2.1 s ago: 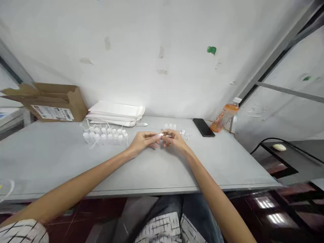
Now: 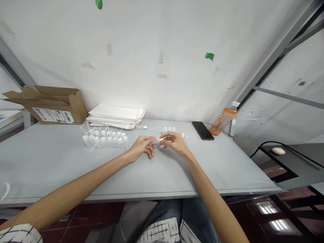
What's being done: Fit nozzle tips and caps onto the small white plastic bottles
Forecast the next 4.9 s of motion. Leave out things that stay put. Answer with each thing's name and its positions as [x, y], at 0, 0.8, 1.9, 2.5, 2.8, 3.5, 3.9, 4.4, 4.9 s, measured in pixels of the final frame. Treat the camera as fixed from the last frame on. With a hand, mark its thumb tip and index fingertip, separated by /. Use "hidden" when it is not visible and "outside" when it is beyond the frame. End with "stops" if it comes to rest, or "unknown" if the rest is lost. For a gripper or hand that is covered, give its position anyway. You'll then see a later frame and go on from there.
white nozzle cap: [161, 140] [176, 134] [180, 137] [179, 136] [179, 136] hidden hidden hidden hidden
left hand: [158, 136]/[156, 145] [156, 134]/[154, 139] [156, 135]/[156, 138] [158, 138]/[157, 137] [159, 140]/[156, 136] [159, 141]/[159, 139] [162, 140]/[161, 144] [159, 138]/[157, 145] [158, 138]/[157, 145]
right hand: [160, 142]/[161, 139] [176, 133]/[175, 134] [184, 140]/[182, 138] [164, 137]/[164, 141] [161, 137]/[160, 142] [165, 136]/[162, 139] [169, 135]/[165, 136] [166, 136]/[163, 135] [162, 137]/[159, 139]

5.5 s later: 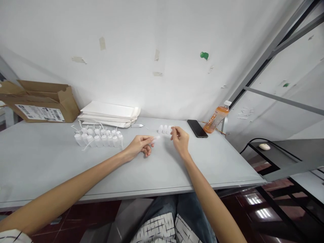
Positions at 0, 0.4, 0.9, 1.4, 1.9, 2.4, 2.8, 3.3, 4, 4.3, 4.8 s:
small white plastic bottle: [155, 138] [155, 139] [156, 140] [157, 138] [155, 137] [161, 127] [161, 129] [160, 130] [156, 129] stops
small white plastic bottle: [118, 134] [118, 134] [118, 134] [118, 134] [118, 134] [118, 134] [118, 134] [118, 134] [129, 132] [134, 131] [141, 130]
thin translucent cap tether: [172, 129] [189, 136] [187, 138] hidden hidden hidden hidden hidden hidden hidden hidden
left hand: [157, 138]/[155, 144] [157, 139]/[154, 145] [158, 139]/[155, 145] [157, 141]/[157, 138] [157, 141]/[156, 138] [145, 135]/[151, 135] [147, 140]/[153, 140] [148, 140]/[153, 141] [124, 116]/[129, 114] [127, 119]/[132, 118] [136, 126]/[142, 126]
right hand: [174, 129]/[171, 130] [189, 133]/[190, 136] [188, 134]/[187, 138] [168, 136]/[167, 137] [155, 137]/[157, 139] [156, 124]/[158, 124] [155, 129]/[157, 127] [155, 130]/[158, 127] [140, 130]/[138, 129] [141, 129]/[137, 128] [145, 132]/[142, 130]

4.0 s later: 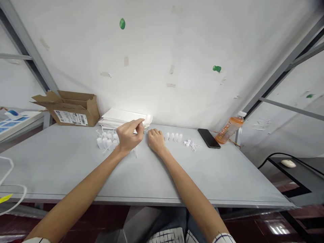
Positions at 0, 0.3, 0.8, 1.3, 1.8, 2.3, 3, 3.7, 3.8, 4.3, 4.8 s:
small white plastic bottle: [143, 138] [148, 137] [154, 136] [167, 146] stops
white nozzle cap: hidden hidden [156, 137] [170, 145] stops
left hand: [140, 123]/[144, 121] [143, 125]/[147, 125] [150, 133]/[155, 133] [163, 149]/[164, 145] [164, 150]/[164, 149] [165, 148]/[165, 147] [166, 148]/[166, 151] [166, 145]/[163, 152] [166, 145]/[163, 152] [167, 145]/[165, 151] [165, 144]/[165, 150]
right hand: [152, 136]/[149, 135] [152, 135]/[149, 134] [157, 138]/[154, 136] [169, 142]/[169, 144] [167, 141]/[171, 152] [167, 141]/[171, 150] [167, 142]/[170, 149] [167, 142]/[168, 147] [167, 143]/[168, 147] [167, 144]/[166, 145] [168, 145]/[165, 144]

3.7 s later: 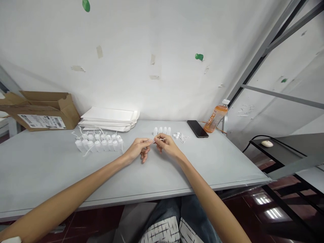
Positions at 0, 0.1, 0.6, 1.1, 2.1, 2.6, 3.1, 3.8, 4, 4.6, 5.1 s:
white nozzle cap: [154, 140] [155, 140] [155, 139] [155, 140] [155, 139] [154, 141] [155, 140] [154, 139] [154, 139] [182, 130] [177, 137]
right hand: [153, 137]/[155, 142] [153, 138]/[155, 142] [154, 139]/[154, 140] [155, 140]/[153, 139] [155, 139]/[155, 140] [155, 139]/[154, 142] [155, 139]/[154, 138] [155, 138]/[156, 139] [155, 141]/[156, 138] [182, 128]/[180, 131] [178, 138]/[178, 139]

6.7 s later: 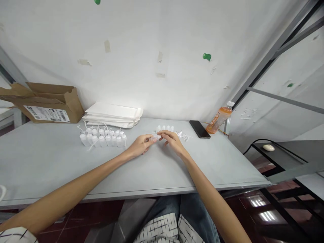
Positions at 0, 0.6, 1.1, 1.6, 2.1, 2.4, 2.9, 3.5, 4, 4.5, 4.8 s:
small white plastic bottle: [154, 138] [156, 140] [157, 140] [158, 138] [158, 140] [156, 137] [156, 138] [157, 138] [157, 138] [153, 133] [155, 122]
thin translucent cap tether: [159, 136] [161, 138] [163, 138] [165, 136] [178, 127] [188, 132] [187, 136] [187, 137] hidden hidden hidden
left hand: [158, 140]/[158, 142] [157, 143]/[157, 141] [158, 142]/[155, 146] [160, 140]/[152, 147] [160, 141]/[152, 148] [158, 138]/[151, 145] [158, 140]/[154, 146] [158, 140]/[151, 147] [158, 141]/[157, 143] [156, 136]/[156, 136] [143, 124]/[143, 121]
right hand: [161, 134]/[156, 136] [162, 135]/[160, 137] [165, 135]/[163, 137] [167, 134]/[164, 134] [175, 130]/[172, 131] [190, 129]/[187, 128] [190, 134]/[187, 133] [191, 136]/[187, 133] [164, 137]/[163, 136] [157, 130]/[157, 130] [160, 117]/[160, 118]

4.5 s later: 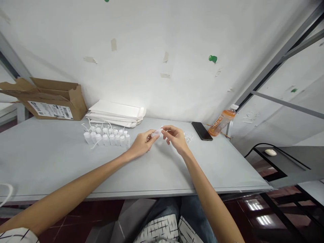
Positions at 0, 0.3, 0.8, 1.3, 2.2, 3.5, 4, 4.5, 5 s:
small white plastic bottle: [157, 134] [159, 122] [160, 130] [160, 130] [160, 130] hidden [159, 129] stops
small white plastic bottle: [127, 139] [127, 139] [127, 139] [127, 139] [127, 139] [138, 136] [163, 138] [162, 140] [159, 140]
left hand: [160, 136]/[159, 136] [148, 124]/[147, 121] [127, 109]/[130, 111] [126, 109]/[130, 111] [127, 110]/[131, 112] [135, 115]/[138, 116] [162, 143]/[160, 136] [161, 144]/[160, 143] [159, 142]/[159, 139]
right hand: [161, 131]/[160, 131] [164, 118]/[164, 119] [159, 127]/[157, 127] [159, 127]/[158, 127] [160, 127]/[158, 126] [144, 128]/[143, 130] [167, 132]/[167, 135] [166, 133]/[164, 136] [162, 134]/[166, 143]

